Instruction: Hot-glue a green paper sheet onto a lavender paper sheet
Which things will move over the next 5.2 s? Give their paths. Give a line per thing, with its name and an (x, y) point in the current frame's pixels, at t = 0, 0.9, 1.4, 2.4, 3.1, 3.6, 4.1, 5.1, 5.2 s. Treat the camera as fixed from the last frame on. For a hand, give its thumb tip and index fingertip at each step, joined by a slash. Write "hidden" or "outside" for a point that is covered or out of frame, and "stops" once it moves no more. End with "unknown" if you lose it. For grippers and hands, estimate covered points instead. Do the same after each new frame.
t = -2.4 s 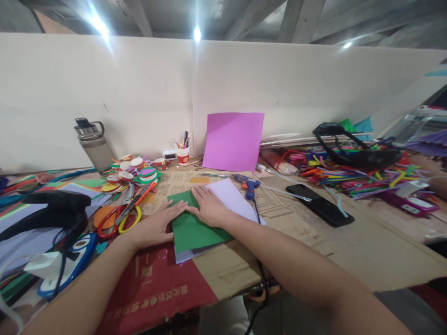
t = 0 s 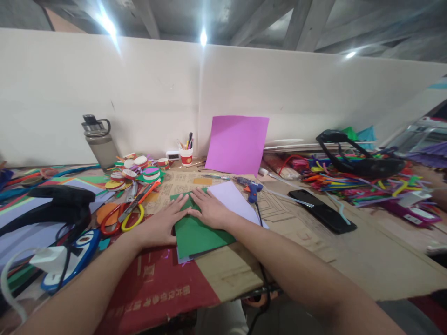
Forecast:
green paper sheet: (199, 227) (199, 227) (199, 226) (197, 210) (192, 219) (190, 197) (184, 188) (186, 184) (186, 185)
left hand: (184, 239)/(194, 210) (184, 238)/(193, 206) (183, 235)/(192, 210) (181, 221)/(190, 206) (179, 226)/(190, 209) (178, 206)/(181, 204) (175, 196)/(167, 208) (184, 198)/(180, 190) (183, 199)/(178, 192)
right hand: (187, 211)/(190, 193) (189, 206)/(193, 192) (188, 209)/(190, 194) (198, 194)/(196, 186) (195, 205)/(194, 197) unknown

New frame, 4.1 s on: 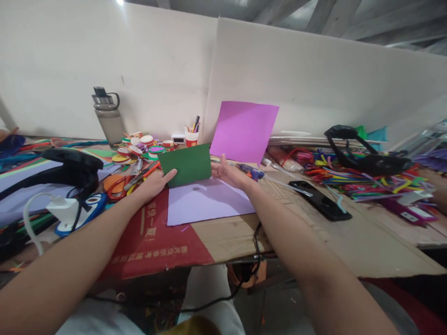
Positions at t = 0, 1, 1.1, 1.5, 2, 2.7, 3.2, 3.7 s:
green paper sheet: (186, 165) (189, 162) (189, 162) (192, 174) (187, 163) stops
blue hot glue gun: (252, 172) (252, 172) (250, 170) (252, 167) (246, 151) (206, 178) (202, 179) (215, 174)
left hand: (178, 171)/(169, 182) (187, 174)/(182, 168) (185, 175)/(181, 170) (186, 180)/(186, 172) (181, 172)/(179, 169) stops
right hand: (214, 157)/(199, 169) (248, 156)/(254, 156) (248, 165)/(257, 163) (248, 172)/(249, 168) (247, 166)/(249, 159) (208, 188)/(205, 179) (207, 188)/(206, 179) (218, 183)/(219, 175)

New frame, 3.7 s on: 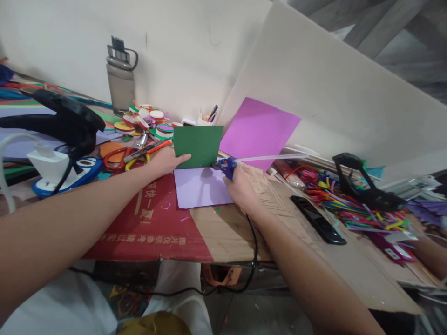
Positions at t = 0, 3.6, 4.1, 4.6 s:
green paper sheet: (198, 146) (189, 139) hidden hidden

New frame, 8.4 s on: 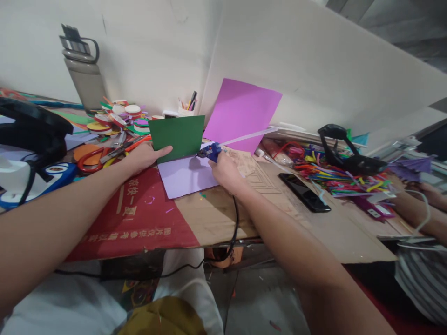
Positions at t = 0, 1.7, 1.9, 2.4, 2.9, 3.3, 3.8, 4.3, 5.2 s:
green paper sheet: (177, 138) (178, 139) (179, 139) (179, 140) (181, 143) (181, 143) (184, 152) (181, 165) (177, 175)
blue hot glue gun: (211, 152) (214, 153) (211, 154) (213, 152) (212, 153) (207, 156) (234, 154) (247, 162) (249, 166)
left hand: (173, 149)/(168, 149) (171, 146)/(166, 145) (171, 147)/(168, 146) (172, 147)/(169, 145) (172, 149)/(170, 147) (173, 150)/(171, 146) (177, 160)/(179, 158) (160, 167)/(176, 169) (154, 172)/(169, 172)
right hand: (211, 161)/(215, 157) (214, 161)/(217, 157) (211, 162)/(215, 159) (214, 162)/(217, 158) (213, 162)/(216, 159) (209, 165)/(211, 160) (230, 156)/(232, 165) (249, 158)/(253, 163) (171, 164)/(177, 151)

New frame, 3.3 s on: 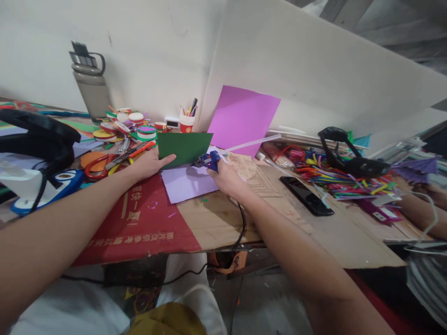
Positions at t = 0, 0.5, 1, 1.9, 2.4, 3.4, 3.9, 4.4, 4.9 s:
green paper sheet: (184, 149) (186, 157) (183, 170) (179, 180) (178, 182) (175, 182) (172, 182) (173, 181) (177, 181)
blue hot glue gun: (209, 161) (235, 158) (249, 166) (251, 170) stops
left hand: (176, 156)/(174, 151) (180, 165)/(181, 163) (163, 172)/(179, 174) (157, 177)/(172, 177) (154, 178)/(167, 178) (159, 174)/(166, 173) (161, 173)/(166, 172) (158, 172)/(166, 173) (158, 176)/(166, 177)
right hand: (210, 169)/(213, 165) (231, 161)/(233, 169) (250, 162)/(254, 167) (174, 169)/(180, 156) (161, 153)/(170, 142) (162, 162)/(163, 151) (170, 152)/(175, 135) (176, 147)/(184, 134) (170, 159)/(178, 150)

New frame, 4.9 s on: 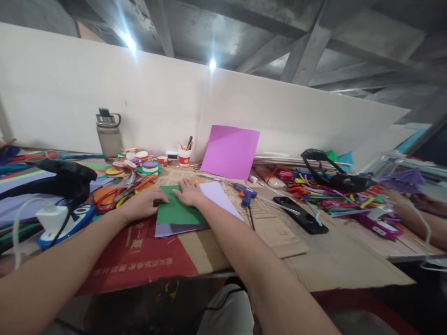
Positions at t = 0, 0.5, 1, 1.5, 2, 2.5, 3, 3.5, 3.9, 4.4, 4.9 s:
right hand: (172, 189)/(180, 180) (165, 199)/(162, 189) (178, 191)/(184, 181) (168, 197)/(171, 185) (170, 195)/(169, 180) (168, 196)/(164, 190) (167, 197)/(168, 186) (169, 194)/(175, 183) (175, 189)/(184, 180) (166, 197)/(165, 187) (181, 189)/(188, 179)

